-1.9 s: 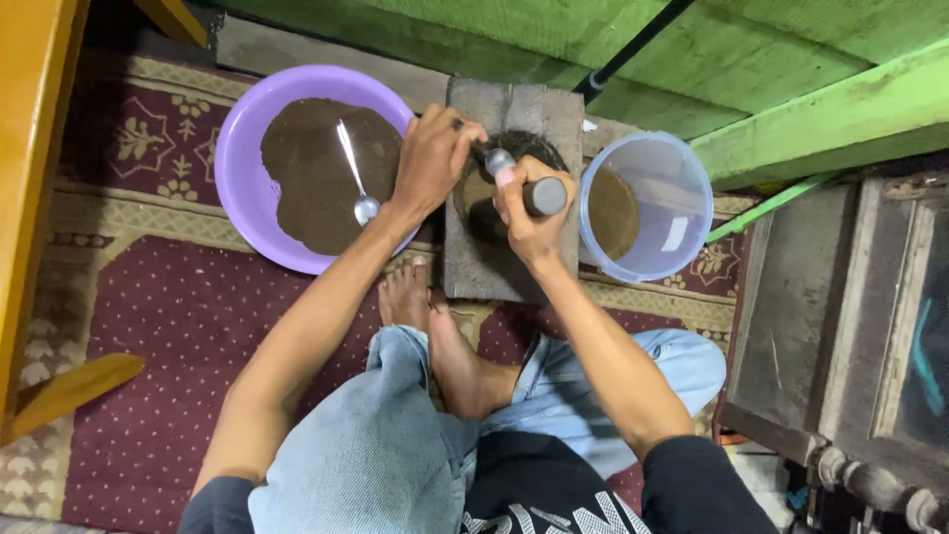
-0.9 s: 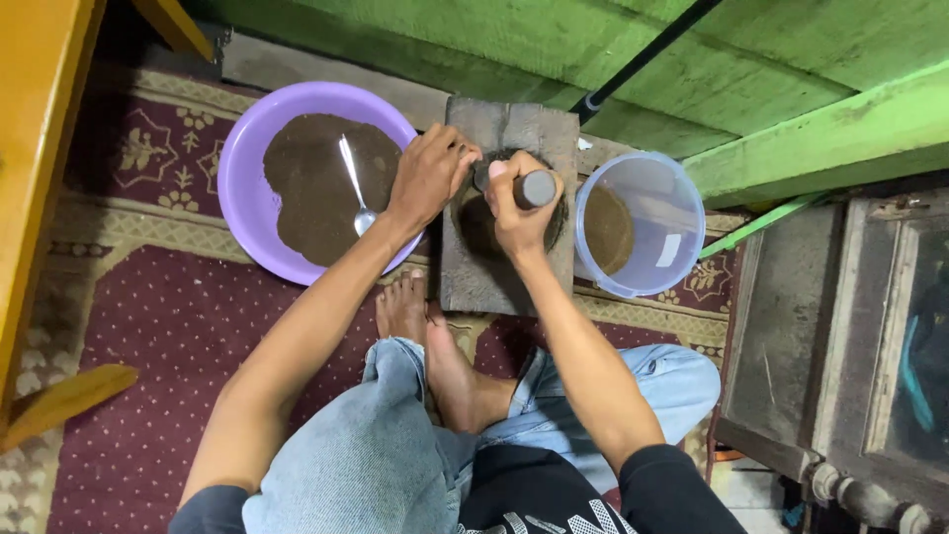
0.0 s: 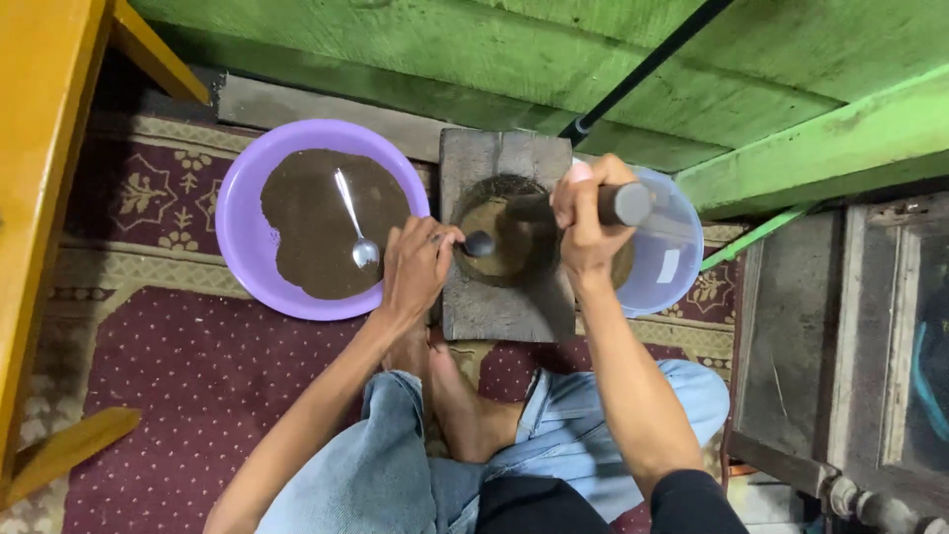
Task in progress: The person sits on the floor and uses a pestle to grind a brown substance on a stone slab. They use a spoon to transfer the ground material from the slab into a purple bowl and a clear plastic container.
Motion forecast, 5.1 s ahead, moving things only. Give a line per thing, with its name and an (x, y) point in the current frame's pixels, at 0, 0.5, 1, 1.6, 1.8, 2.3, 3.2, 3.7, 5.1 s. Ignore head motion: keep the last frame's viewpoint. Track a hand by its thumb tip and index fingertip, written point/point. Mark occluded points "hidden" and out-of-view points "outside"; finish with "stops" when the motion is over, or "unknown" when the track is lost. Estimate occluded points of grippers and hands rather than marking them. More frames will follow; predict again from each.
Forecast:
dark cylindrical pestle: (572, 206) (551, 196) (535, 189) (538, 192) (545, 199) (545, 208) (563, 219) (596, 232) (575, 264)
metal spoon: (469, 242) (468, 252) (474, 247) (475, 255) (469, 254) (470, 255) (471, 232) (478, 208) (484, 210)
left hand: (451, 235)/(457, 249) (454, 238)/(459, 250) (456, 241)/(464, 250) (455, 247)/(462, 257) (456, 253)/(459, 259) (459, 255)/(458, 259) (472, 216)/(459, 229) (477, 192)/(460, 196) (491, 191)/(471, 201)
right hand: (576, 166)/(574, 211) (566, 148)/(560, 186) (543, 144)/(543, 178) (535, 148)/(537, 182) (557, 152)/(556, 190) (550, 161)/(549, 206) (577, 186)/(571, 215) (608, 195)/(601, 230) (589, 230)/(586, 263)

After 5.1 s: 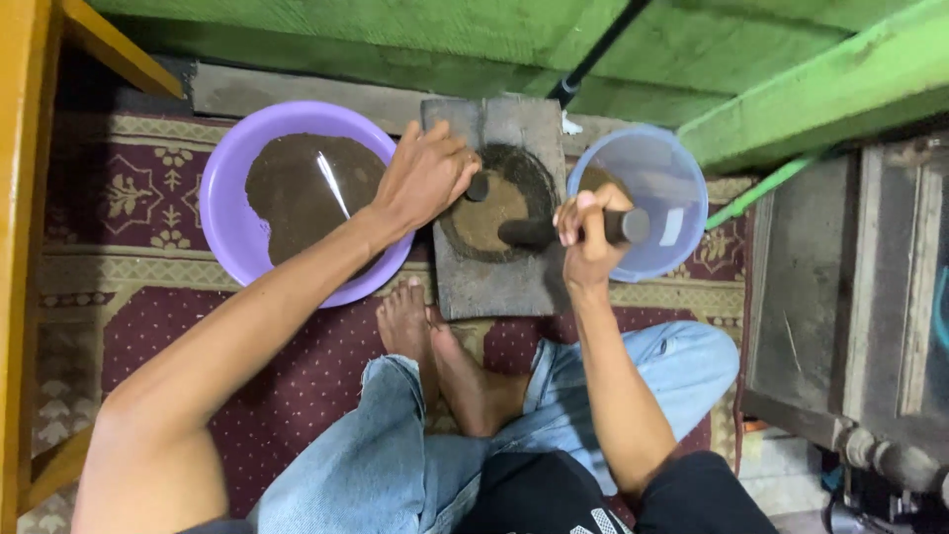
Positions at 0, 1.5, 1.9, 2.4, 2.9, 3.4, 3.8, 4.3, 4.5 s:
dark cylindrical pestle: (568, 230) (528, 240) (522, 226) (511, 215) (548, 196) (539, 208) (561, 212) (585, 221) (566, 221)
left hand: (478, 160)/(459, 172) (452, 166)/(433, 176) (458, 161)/(439, 167) (473, 144)/(445, 163) (465, 156)/(444, 167) (487, 140)/(462, 159) (490, 146)/(473, 165) (478, 144)/(455, 162) (478, 141)/(467, 162)
right hand: (581, 193)/(579, 228) (530, 211)/(539, 250) (534, 182)/(534, 226) (517, 171)/(517, 210) (569, 149)/(565, 187) (537, 167)/(538, 207) (567, 171)/(565, 209) (611, 188)/(607, 220) (587, 182)/(582, 215)

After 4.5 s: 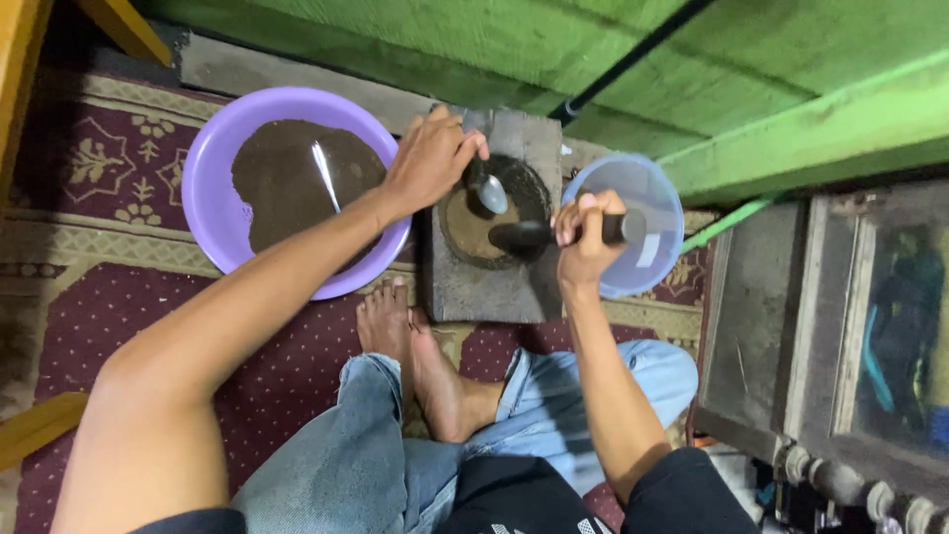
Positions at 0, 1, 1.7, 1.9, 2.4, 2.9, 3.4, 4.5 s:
dark cylindrical pestle: (564, 233) (585, 248) (531, 254) (536, 249) (522, 245) (530, 223) (531, 242) (526, 203)
metal spoon: (486, 184) (465, 197) (462, 201) (458, 203) (469, 192) (461, 173) (473, 198) (450, 232)
left hand: (482, 148)/(467, 168) (453, 170)/(438, 186) (471, 181)/(457, 182) (468, 179)/(457, 175) (468, 155)/(459, 166) (460, 140)/(439, 155) (475, 167)/(456, 176) (444, 212)/(424, 224)
right hand: (587, 199)/(579, 229) (611, 224)/(610, 244) (547, 222)/(546, 251) (553, 214)/(555, 246) (537, 207)/(531, 244) (535, 190)/(536, 218) (547, 207)/(543, 237) (539, 163)/(533, 197)

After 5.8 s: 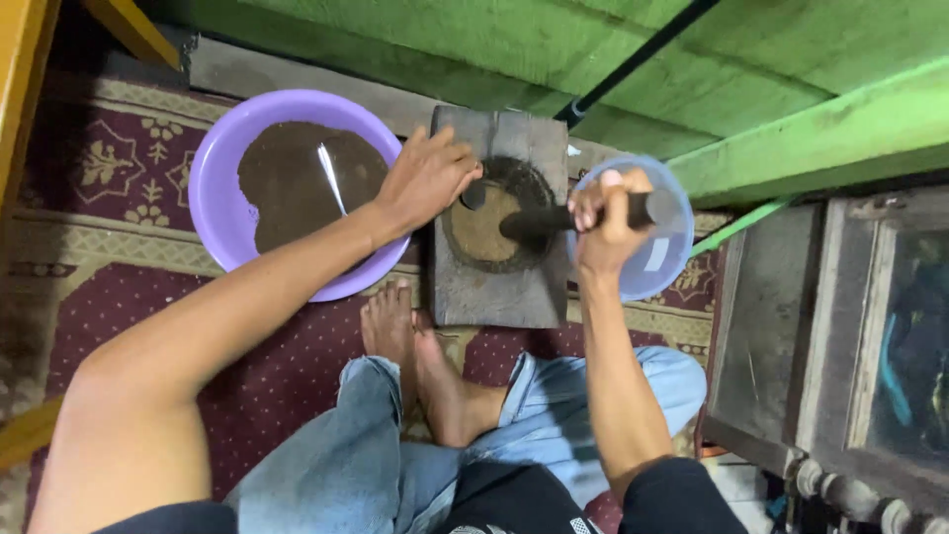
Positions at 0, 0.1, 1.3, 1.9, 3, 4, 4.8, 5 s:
dark cylindrical pestle: (578, 218) (601, 225) (566, 231) (512, 202) (567, 194) (595, 243) (543, 252) (569, 240)
metal spoon: (470, 190) (470, 191) (478, 188) (483, 175) (465, 198) (473, 197) (493, 178) (487, 186)
left hand: (478, 171)/(468, 170) (481, 171)/(468, 169) (491, 160)/(469, 168) (489, 152)/(456, 167) (459, 162)/(442, 184) (475, 172)/(464, 167) (487, 148)/(465, 164) (496, 165)/(477, 167)
right hand: (605, 180)/(604, 205) (630, 191)/(631, 217) (598, 199)/(593, 224) (518, 165)/(515, 195) (590, 151)/(582, 187) (634, 209)/(632, 243) (554, 215)/(547, 253) (593, 200)/(584, 234)

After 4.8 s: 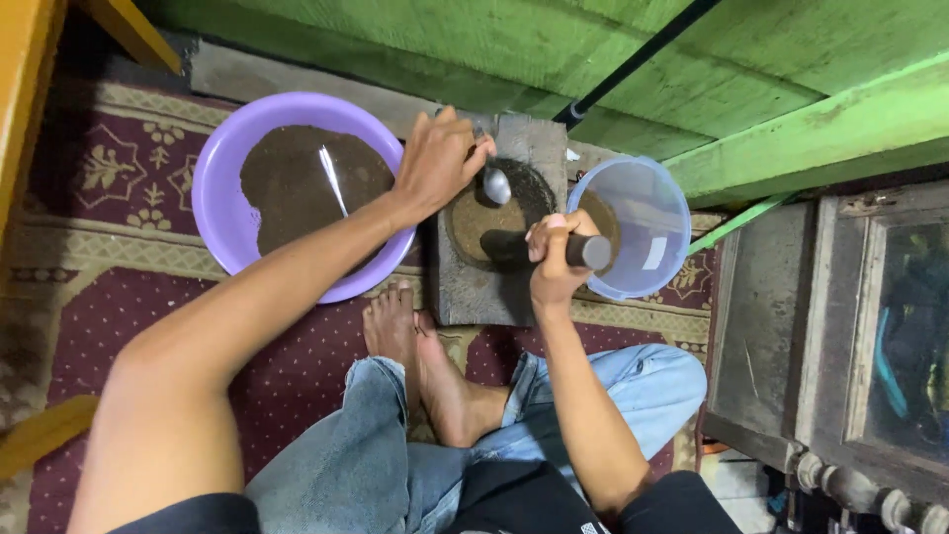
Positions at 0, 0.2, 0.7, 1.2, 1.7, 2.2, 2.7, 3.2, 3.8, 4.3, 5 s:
dark cylindrical pestle: (543, 248) (569, 235) (551, 217) (527, 212) (514, 201) (571, 249) (585, 218) (588, 191) (557, 179) (555, 187) (556, 192)
metal spoon: (492, 177) (486, 185) (495, 174) (509, 171) (490, 178) (485, 185) (469, 208) (464, 231) (466, 232) (468, 239) (469, 208)
left hand: (486, 147)/(464, 162) (495, 164)/(476, 166) (496, 149)/(473, 160) (503, 145)/(485, 156) (495, 154)/(470, 166) (489, 165)/(471, 169) (469, 187)/(448, 200) (455, 209)/(443, 221) (459, 218)/(450, 229) (460, 233)/(458, 240) (456, 192)/(454, 206)
right hand: (554, 211)/(547, 248) (592, 196)/(583, 230) (571, 172)/(564, 206) (539, 172)/(534, 207) (532, 161)/(524, 194) (600, 215)/(592, 245) (619, 184)/(607, 215) (620, 151)/(607, 182) (576, 136)/(566, 172) (574, 144)/(567, 185) (572, 156)/(566, 186)

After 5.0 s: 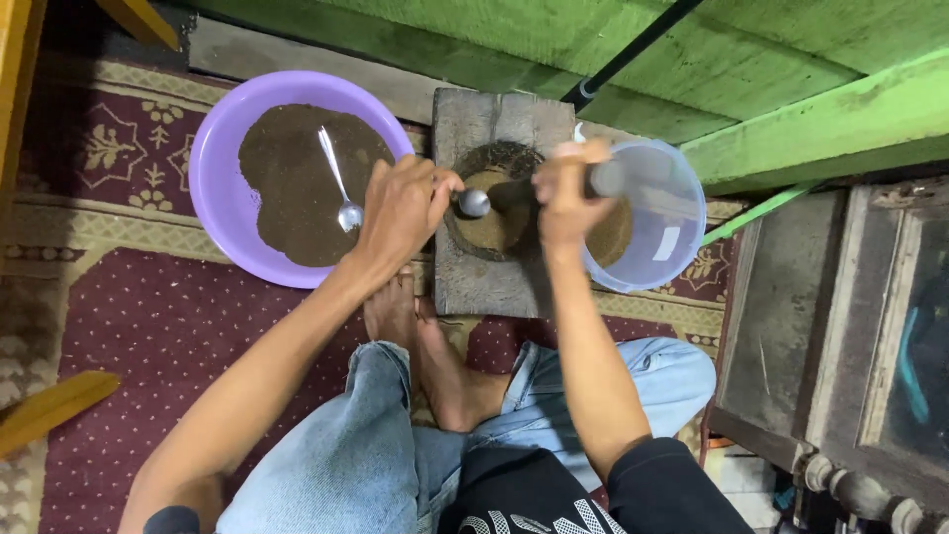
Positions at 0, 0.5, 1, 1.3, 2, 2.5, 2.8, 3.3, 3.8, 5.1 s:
dark cylindrical pestle: (555, 187) (593, 232) (587, 236) (547, 240) (564, 253) (587, 246) (569, 225) (568, 187) (550, 174) (546, 206)
metal spoon: (466, 200) (465, 184) (479, 180) (498, 181) (482, 184) (473, 200) (485, 210) (474, 222) (460, 207) (478, 169)
left hand: (453, 184)/(451, 198) (462, 164)/(456, 182) (477, 157)/(460, 171) (494, 150)/(477, 171) (476, 160)/(460, 179) (462, 176)/(456, 192) (479, 182)/(470, 205) (473, 206)/(461, 221) (456, 182)/(451, 202) (487, 150)/(464, 158)
right hand: (572, 148)/(564, 181) (630, 199)/(617, 231) (617, 200)/(608, 238) (556, 203)/(553, 243) (577, 224)/(571, 267) (604, 209)/(596, 252) (579, 184)/(569, 228) (586, 145)/(578, 180) (560, 135)/(555, 171) (553, 163)/(543, 209)

